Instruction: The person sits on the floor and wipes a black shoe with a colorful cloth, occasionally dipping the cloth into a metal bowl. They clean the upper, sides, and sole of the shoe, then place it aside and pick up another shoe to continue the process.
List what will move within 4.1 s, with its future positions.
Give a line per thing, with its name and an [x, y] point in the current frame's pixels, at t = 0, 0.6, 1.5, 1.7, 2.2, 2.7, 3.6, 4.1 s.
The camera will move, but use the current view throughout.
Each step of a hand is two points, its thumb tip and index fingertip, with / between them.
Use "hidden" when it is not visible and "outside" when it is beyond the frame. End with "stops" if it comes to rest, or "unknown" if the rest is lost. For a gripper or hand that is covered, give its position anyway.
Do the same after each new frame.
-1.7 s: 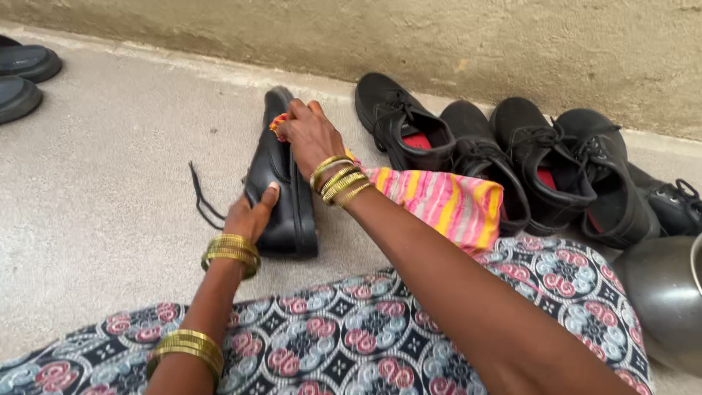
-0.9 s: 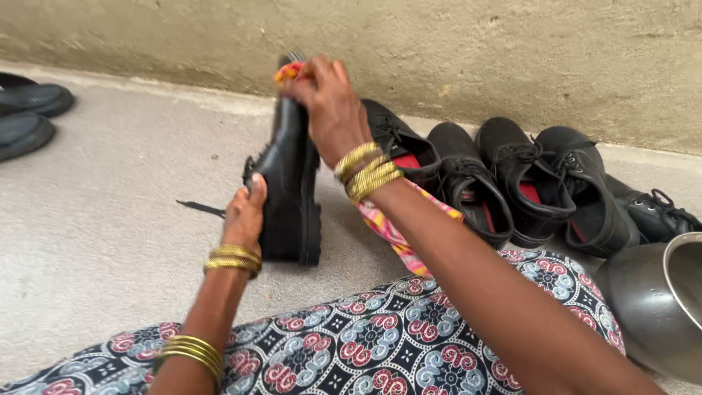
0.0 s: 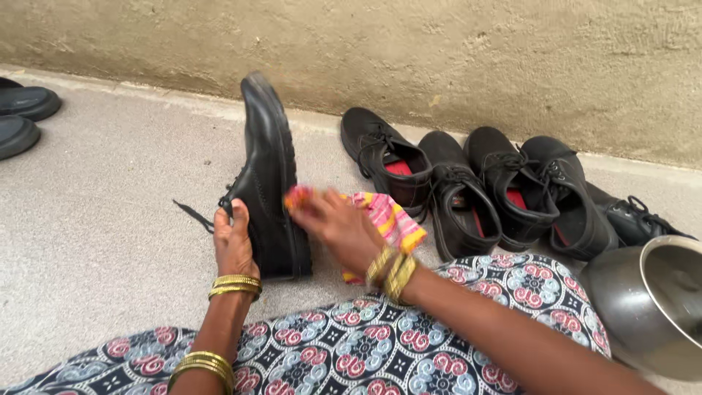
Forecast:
black lace-up shoe: [269, 181] [273, 183] [279, 192] [270, 198] [275, 193] [275, 210] [218, 192] [224, 188]
pink and yellow striped cloth: [378, 219] [343, 203] [353, 213] [353, 216] [349, 207] [342, 216] [328, 250] [335, 263]
left hand: [237, 200]/[243, 202] [239, 208]/[243, 205] [195, 178]/[218, 189] [169, 103]/[241, 87] [270, 134]/[241, 90] [272, 134]/[257, 105] [117, 90]/[173, 98] [138, 91]/[183, 97]
right hand: [321, 224]/[290, 209] [283, 54]/[270, 41] [259, 77]/[255, 50] [247, 90]/[240, 67] [262, 77]/[243, 65] [251, 108]/[228, 99] [252, 120]/[239, 111] [278, 158]/[264, 138]

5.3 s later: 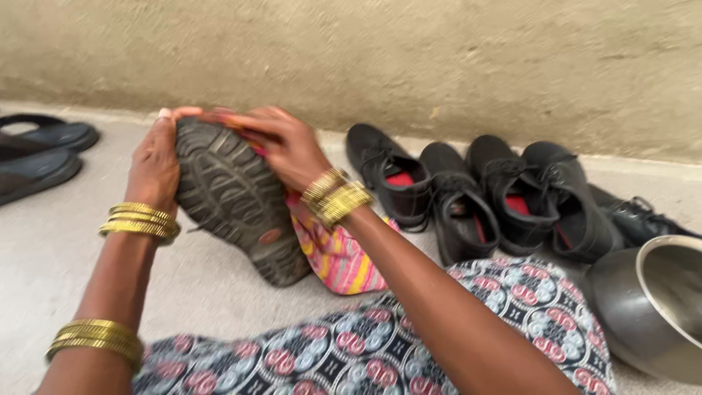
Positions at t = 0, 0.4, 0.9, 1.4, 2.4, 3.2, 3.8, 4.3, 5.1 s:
black lace-up shoe: [237, 200] [224, 194] [229, 198] [231, 193] [235, 184] [266, 201] [260, 197] [268, 201] [276, 207]
pink and yellow striped cloth: [335, 250] [366, 239] [373, 240] [376, 243] [368, 237] [380, 246] [374, 237] [386, 240] [373, 242]
left hand: [162, 111]/[198, 113] [142, 117]/[178, 118] [130, 118]/[171, 118] [110, 117]/[142, 124] [215, 200]/[243, 211] [262, 221]/[268, 236] [239, 211]/[229, 217] [264, 204]/[224, 191] [267, 204]/[224, 189]
right hand: [259, 140]/[232, 120] [302, 209]/[284, 190] [302, 203]/[281, 186] [293, 187]/[272, 163] [292, 221]/[274, 198] [288, 229]/[285, 211] [260, 231]/[248, 218] [289, 233]/[260, 231] [305, 274]/[278, 267]

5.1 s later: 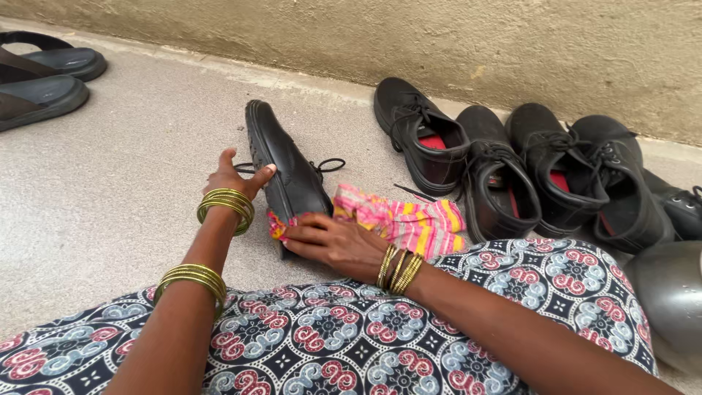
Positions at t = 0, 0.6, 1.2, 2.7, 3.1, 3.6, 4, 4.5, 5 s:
black lace-up shoe: [285, 176] [281, 174] [280, 170] [294, 148] [281, 140] [284, 141] [279, 138] [269, 141] [251, 108]
pink and yellow striped cloth: [393, 222] [397, 220] [410, 226] [379, 244] [351, 218] [355, 214] [353, 222] [351, 235] [340, 242]
left hand: [276, 171]/[229, 152] [274, 170]/[233, 147] [251, 212]/[295, 188] [298, 115]/[246, 58] [299, 120]/[232, 25] [304, 127]/[243, 27] [286, 112]/[235, 34] [268, 111]/[215, 27] [233, 73]/[198, 23]
right hand: [317, 250]/[288, 241] [308, 235]/[281, 228] [322, 235]/[309, 218] [288, 70]/[280, 17] [266, 51]/[235, 20] [272, 57]/[240, 36] [287, 68]/[258, 28] [263, 78]/[241, 33] [271, 119]/[257, 85]

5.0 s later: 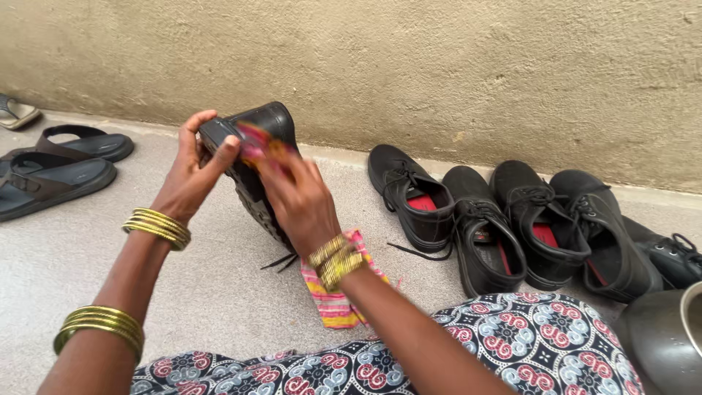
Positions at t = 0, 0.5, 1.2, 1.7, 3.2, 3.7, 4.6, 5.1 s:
black lace-up shoe: [254, 176] [253, 163] [256, 159] [274, 173] [292, 194] [294, 193] [279, 197] [278, 186]
pink and yellow striped cloth: [335, 291] [343, 287] [349, 285] [342, 279] [330, 257] [331, 264] [311, 276] [308, 278]
left hand: [239, 150]/[212, 111] [234, 136]/[212, 109] [240, 132]/[215, 109] [264, 149]/[219, 112] [290, 182]/[265, 112] [292, 174]/[272, 119] [252, 129]/[263, 108] [248, 128]/[245, 103]
right hand: [271, 186]/[258, 160] [265, 190]/[265, 176] [274, 183]/[278, 171] [317, 146]/[307, 125] [308, 145]/[279, 137] [313, 149]/[283, 133] [270, 162]/[261, 143] [266, 180]/[259, 169]

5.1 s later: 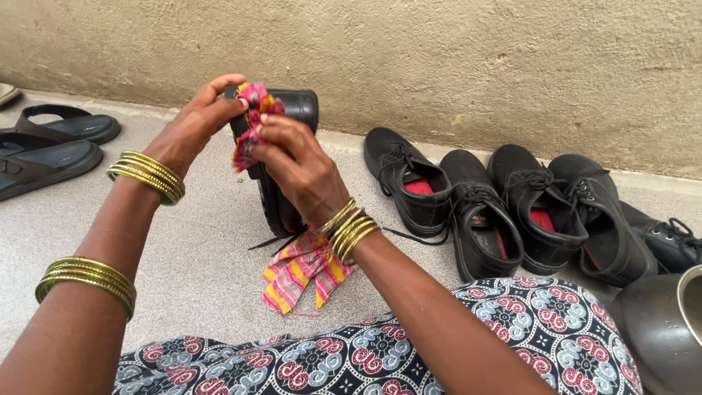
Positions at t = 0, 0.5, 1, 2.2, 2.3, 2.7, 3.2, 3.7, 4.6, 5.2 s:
black lace-up shoe: [276, 170] [275, 160] [270, 151] [250, 167] [254, 172] [242, 165] [215, 187] [222, 202] [244, 206] [95, 204]
pink and yellow striped cloth: [304, 263] [301, 270] [301, 271] [303, 251] [304, 265] [284, 279] [291, 271] [290, 268] [300, 266] [241, 255]
left hand: [246, 108]/[244, 82] [248, 106]/[237, 79] [243, 105]/[237, 84] [227, 89]/[245, 88] [233, 93]/[241, 86] [225, 98]/[235, 76] [197, 148]/[138, 106] [154, 191]/[156, 219] [205, 232]/[210, 242] [91, 241]/[103, 249]
right hand: [263, 163]/[256, 150] [276, 168]/[254, 145] [294, 182]/[277, 165] [280, 147]/[269, 130] [290, 171]/[288, 162] [270, 145]/[262, 122] [287, 189]/[279, 178] [321, 229]/[307, 222] [308, 235]/[311, 200] [131, 273]/[106, 246]

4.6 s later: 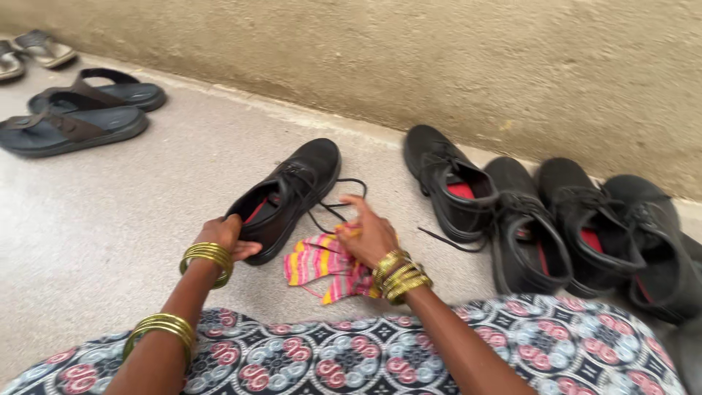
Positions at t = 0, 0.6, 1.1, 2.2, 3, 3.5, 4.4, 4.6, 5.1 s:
black lace-up shoe: [283, 197] [139, 182] [127, 191] [199, 188] [199, 188] [199, 188] hidden hidden hidden
pink and yellow striped cloth: [327, 263] [268, 246] [274, 250] [279, 243] [316, 231] [470, 221] outside outside outside
left hand: [234, 219]/[237, 229] [125, 216]/[134, 225] [103, 218]/[106, 243] [239, 205]/[236, 175] [154, 183]/[125, 167] [417, 269]/[408, 230] outside outside outside
right hand: [338, 233]/[344, 197] [162, 253]/[141, 223] [188, 249]/[179, 234] [304, 195]/[301, 188] [306, 135]/[308, 136] [461, 107]/[449, 117] outside outside outside

